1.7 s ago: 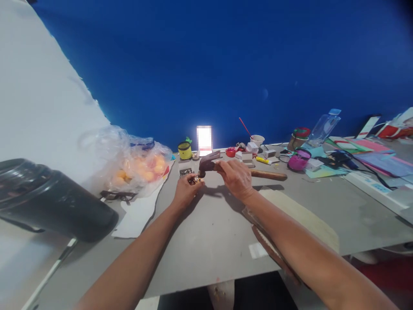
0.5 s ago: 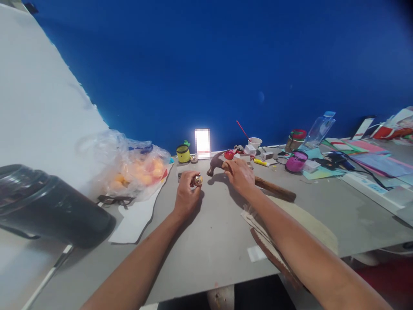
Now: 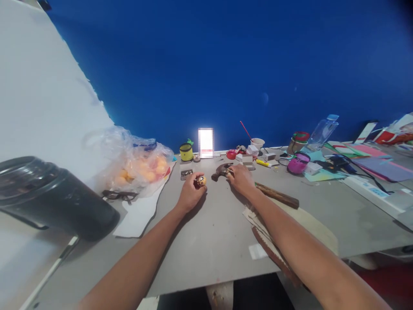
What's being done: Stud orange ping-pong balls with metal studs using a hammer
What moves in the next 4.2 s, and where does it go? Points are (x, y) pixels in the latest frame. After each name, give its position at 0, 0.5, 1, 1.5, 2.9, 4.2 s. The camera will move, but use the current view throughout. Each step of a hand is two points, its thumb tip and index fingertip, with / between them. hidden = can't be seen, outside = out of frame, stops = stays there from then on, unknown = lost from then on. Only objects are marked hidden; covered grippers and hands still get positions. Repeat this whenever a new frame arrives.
studded orange ping-pong ball: (201, 181) (205, 188) (202, 189) (204, 190) (205, 186) (205, 185)
left hand: (204, 187)/(203, 176) (207, 193)/(208, 184) (208, 192)/(207, 183) (207, 190)/(205, 183) (207, 190)/(206, 183) (211, 188)/(209, 180)
right hand: (228, 174)/(228, 171) (192, 170)/(190, 171) (185, 174)/(183, 170) (183, 174)/(181, 169) (184, 163)/(186, 158) (209, 186)/(211, 184)

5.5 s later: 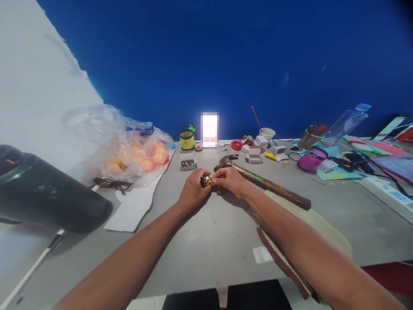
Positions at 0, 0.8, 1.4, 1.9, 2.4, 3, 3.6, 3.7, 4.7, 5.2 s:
wooden-handled claw hammer: (260, 180) (261, 181) (250, 170) (256, 166) (264, 174) (264, 180) stops
studded orange ping-pong ball: (206, 180) (205, 176) (197, 171) (200, 173) (200, 172) (203, 172) (205, 177) (206, 180) stops
left hand: (212, 184)/(210, 179) (210, 181)/(209, 170) (205, 176)/(203, 172) (208, 177)/(205, 170) (206, 178)/(203, 168) (209, 179)/(207, 168) (213, 183)/(215, 175) (214, 183)/(215, 175) (213, 185)/(211, 181) (212, 183)/(210, 180)
right hand: (208, 184)/(212, 181) (231, 168)/(236, 167) (223, 163)/(224, 154) (227, 159)/(227, 151) (235, 162)/(235, 155) (225, 165)/(225, 164) unknown

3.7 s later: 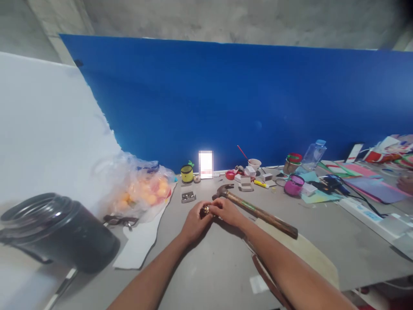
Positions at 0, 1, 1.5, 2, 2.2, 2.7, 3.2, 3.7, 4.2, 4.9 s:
small metal stud: hidden hidden hidden hidden hidden hidden (215, 196) (210, 205) stops
right hand: (209, 207)/(210, 210) (186, 196)/(184, 194) (184, 194)/(184, 193) (184, 195)/(185, 193) (185, 195)/(185, 193) (191, 192)/(188, 191) (215, 197)/(217, 199) (211, 207)/(212, 207) stops

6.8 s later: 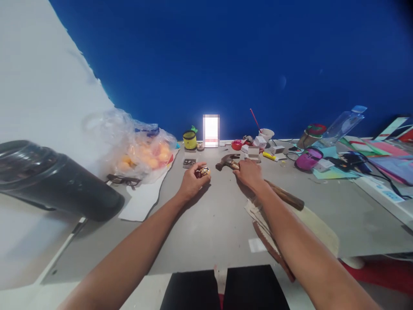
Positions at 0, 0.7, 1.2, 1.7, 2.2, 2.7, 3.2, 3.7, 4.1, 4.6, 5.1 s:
wooden-handled claw hammer: (259, 181) (248, 172) (246, 165) (247, 169) (259, 178) (258, 181) stops
left hand: (210, 177)/(208, 166) (207, 175)/(204, 166) (207, 175)/(203, 167) (205, 175)/(201, 167) (208, 174)/(205, 163) (209, 178)/(206, 165) (208, 179)/(211, 168) (206, 181)/(209, 170) (208, 181)/(210, 173) (207, 180)/(206, 174) (206, 179)/(205, 175)
right hand: (235, 170)/(240, 167) (226, 164)/(225, 157) (226, 160)/(225, 156) (225, 163)/(224, 160) (234, 168)/(233, 163) (230, 165)/(231, 163) (229, 167)/(229, 168) (228, 169)/(227, 169) (227, 169)/(227, 169) (187, 163)/(186, 159) (185, 163)/(185, 161)

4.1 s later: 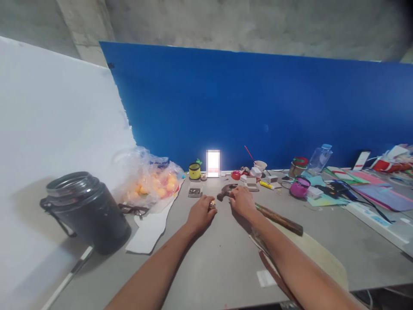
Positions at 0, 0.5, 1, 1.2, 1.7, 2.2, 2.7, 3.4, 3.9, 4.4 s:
right hand: (230, 197)/(230, 197) (194, 191)/(192, 188) (191, 192)/(191, 190) (191, 192)/(190, 190) (192, 191)/(191, 188) (193, 192)/(190, 186) (193, 192)/(190, 188) (193, 187)/(194, 186) (221, 196)/(222, 198) (221, 201)/(224, 200)

